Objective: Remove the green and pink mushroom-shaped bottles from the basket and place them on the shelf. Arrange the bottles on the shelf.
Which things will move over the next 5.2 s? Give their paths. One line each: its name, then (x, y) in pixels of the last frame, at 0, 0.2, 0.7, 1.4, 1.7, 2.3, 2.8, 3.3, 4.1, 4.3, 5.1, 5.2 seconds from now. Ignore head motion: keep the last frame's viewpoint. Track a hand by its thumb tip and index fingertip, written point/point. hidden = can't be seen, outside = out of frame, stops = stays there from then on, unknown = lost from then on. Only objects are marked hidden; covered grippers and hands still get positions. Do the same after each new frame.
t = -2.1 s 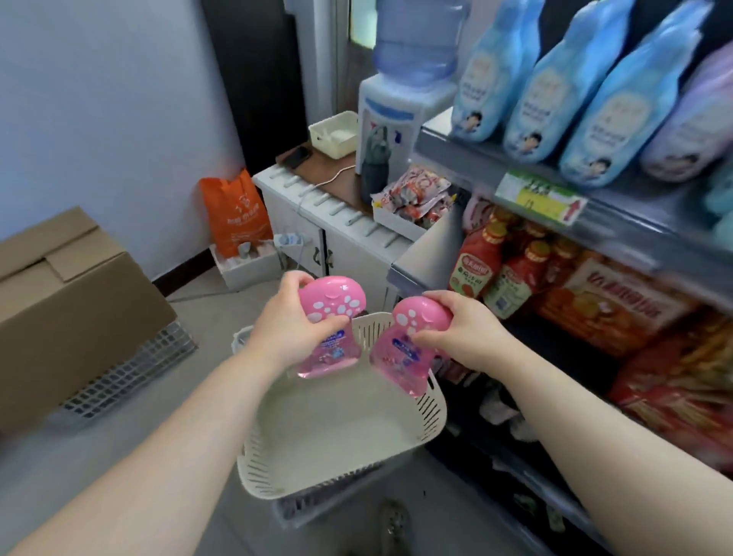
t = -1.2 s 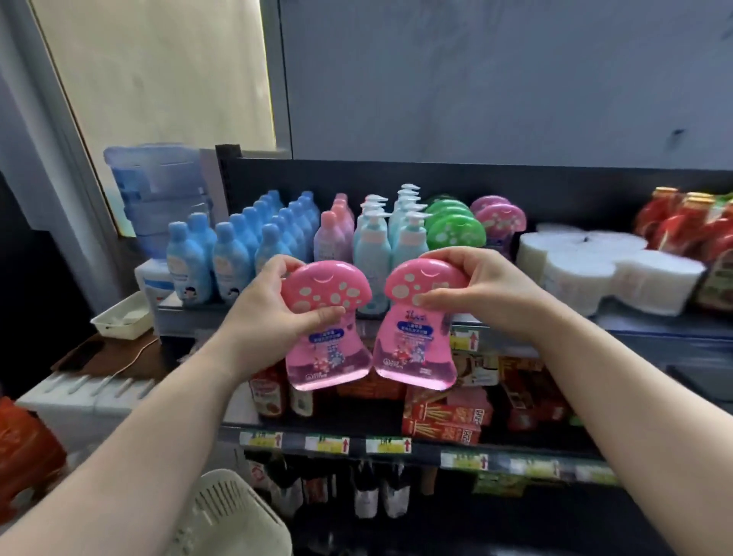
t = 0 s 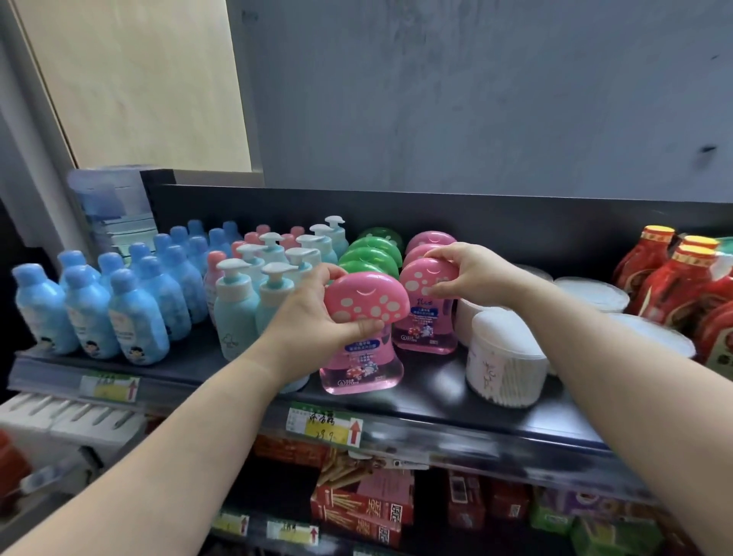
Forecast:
pink mushroom-shaped bottle: (364, 332) (385, 332) (421, 329) (426, 321) (419, 342) stops
pink mushroom-shaped bottle: (427, 306) (435, 300) (426, 265) (426, 265) (426, 265) (426, 265) hidden hidden hidden hidden hidden hidden
pink capped lotion bottle: (275, 260) (275, 260) (275, 260) (275, 260) (275, 260) (275, 260) (275, 260) (281, 250) (193, 197) (168, 235) (212, 299) (213, 298)
left hand: (386, 326)/(356, 279) (408, 326)/(382, 282) (430, 332)/(407, 276) (377, 299)/(383, 255) (366, 302)/(370, 265) (187, 311)/(189, 288) (200, 275)/(215, 240) (208, 256)/(220, 259) (193, 196)/(177, 173) (185, 227)/(164, 212) (217, 295)/(205, 268) (213, 292)/(198, 260)
right hand: (425, 292)/(419, 259) (427, 268)/(423, 240) (422, 307)/(414, 281) (429, 299)/(427, 265) (386, 284)/(384, 257) (245, 239)/(231, 242) (270, 212)/(267, 215) (285, 240)/(280, 243) (173, 153)/(186, 161) (136, 199)/(158, 206) (297, 245)/(306, 245) (292, 240)/(298, 242)

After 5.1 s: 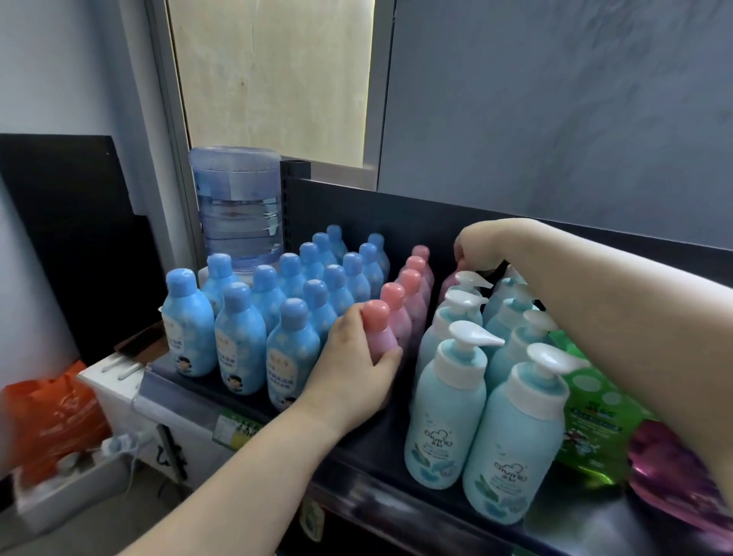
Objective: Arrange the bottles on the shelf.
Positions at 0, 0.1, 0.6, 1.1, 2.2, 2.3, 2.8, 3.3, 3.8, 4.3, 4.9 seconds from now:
pink capped lotion bottle: (454, 281) (452, 279) (442, 210) (353, 339) (354, 393) stops
teal pump bottle: (446, 413) (446, 413) (446, 413) (446, 413) (455, 401) (458, 395) (455, 369) (461, 354) (459, 351) (459, 351) (453, 366)
teal pump bottle: (514, 441) (514, 441) (514, 441) (514, 441) (514, 441) (514, 441) (514, 441) (514, 441) (514, 441) (525, 436) (514, 397)
teal pump bottle: (467, 287) (467, 287) (467, 287) (467, 287) (467, 287) (467, 287) (467, 278) (466, 273) (467, 263) stops
left hand: (396, 346)/(378, 305) (392, 342)/(372, 294) (383, 326)/(355, 264) (326, 383)/(315, 321) (465, 440)/(432, 337) (472, 434)/(429, 334) (464, 400)/(435, 317) (464, 388)/(448, 313) (465, 381)/(455, 309) (566, 419)/(497, 333) (476, 382)/(446, 305)
right hand: (465, 280)/(471, 280) (462, 273)/(465, 275) (467, 147)/(460, 147) (347, 258)/(349, 245) (489, 270)/(464, 261) (477, 284)/(441, 275) (473, 270)/(450, 272) (476, 256)/(453, 257) (452, 259)/(454, 269) (497, 267)/(496, 277) (511, 331)/(499, 310)

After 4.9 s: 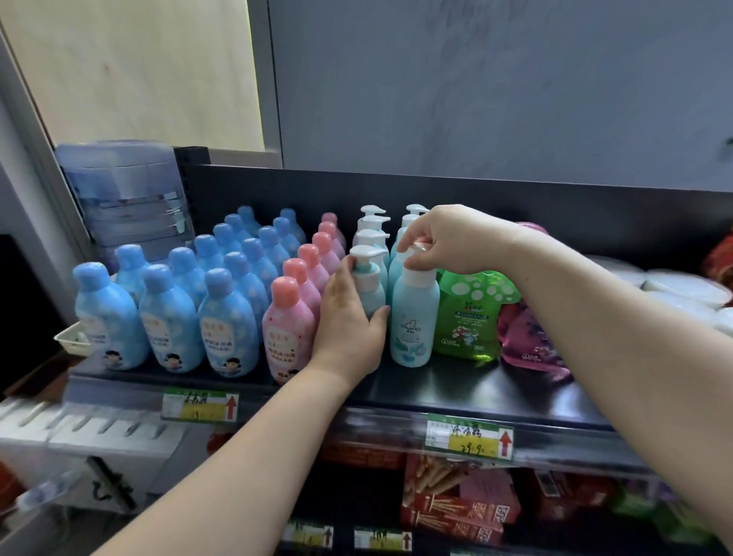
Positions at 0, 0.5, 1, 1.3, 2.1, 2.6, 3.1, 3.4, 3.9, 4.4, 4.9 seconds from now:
blue capped lotion bottle: (110, 319) (110, 319) (110, 319) (110, 319) (115, 318) (128, 312) (143, 297) stops
blue capped lotion bottle: (132, 272) (132, 272) (132, 272) (132, 272) (132, 272) (133, 277) (161, 264) (162, 256) stops
left hand: (385, 307)/(352, 252) (380, 327)/(348, 276) (388, 321)/(345, 274) (378, 305)/(345, 253) (129, 333)/(86, 292) (141, 327)/(106, 287) (153, 314)/(125, 275) (154, 316)/(123, 275) (178, 351)/(141, 309) (187, 349)/(129, 305) (337, 368)/(323, 316)
right hand: (403, 261)/(393, 248) (407, 255)/(395, 250) (400, 260)/(394, 250) (359, 239)/(371, 239) (179, 255)/(177, 250) (127, 262)/(122, 248) (153, 245)/(152, 234) (146, 238)/(141, 217) (199, 342)/(201, 283) (217, 358)/(197, 292) (441, 361)/(443, 323)

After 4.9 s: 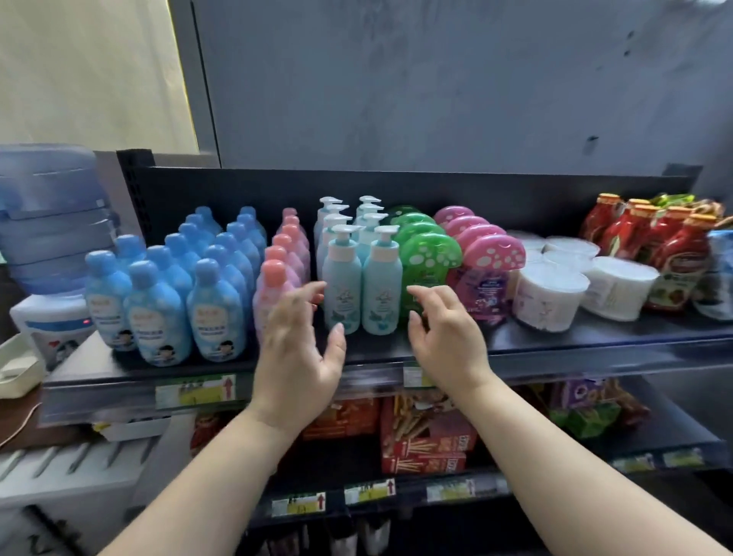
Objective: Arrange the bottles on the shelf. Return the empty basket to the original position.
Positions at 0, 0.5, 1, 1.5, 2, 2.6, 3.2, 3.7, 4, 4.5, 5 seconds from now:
left hand: (339, 323)/(320, 284) (474, 320)/(453, 285) (431, 342)/(419, 314) (288, 434)/(273, 402) outside outside outside unknown
right hand: (412, 314)/(410, 285) (464, 316)/(472, 277) (467, 341)/(464, 313) (395, 404)/(383, 384) outside outside outside outside outside unknown

